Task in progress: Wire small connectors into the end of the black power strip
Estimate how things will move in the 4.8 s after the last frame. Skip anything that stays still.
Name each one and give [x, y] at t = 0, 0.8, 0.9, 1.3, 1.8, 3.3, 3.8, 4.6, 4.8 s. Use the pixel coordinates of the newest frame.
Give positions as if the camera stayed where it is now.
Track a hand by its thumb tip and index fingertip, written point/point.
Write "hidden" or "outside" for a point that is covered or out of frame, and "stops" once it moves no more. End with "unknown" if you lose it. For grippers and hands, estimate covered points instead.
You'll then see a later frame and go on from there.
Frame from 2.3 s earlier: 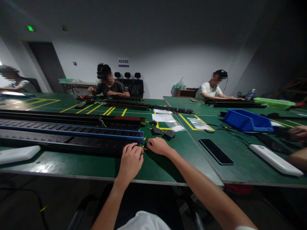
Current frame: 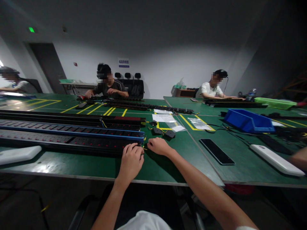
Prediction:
right hand: [149, 144]/[151, 147] [149, 144]/[151, 147] [149, 144]/[151, 147] [149, 144]/[151, 147] [149, 144]/[151, 147] [149, 144]/[151, 147] [149, 143]/[151, 146] [144, 143]/[146, 149] [144, 144]/[146, 150]

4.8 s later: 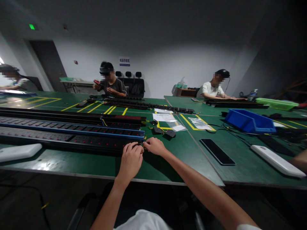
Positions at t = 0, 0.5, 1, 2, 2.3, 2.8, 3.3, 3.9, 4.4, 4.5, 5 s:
right hand: [145, 143]/[146, 149] [145, 142]/[146, 147] [142, 142]/[144, 145] [142, 142]/[141, 141] stops

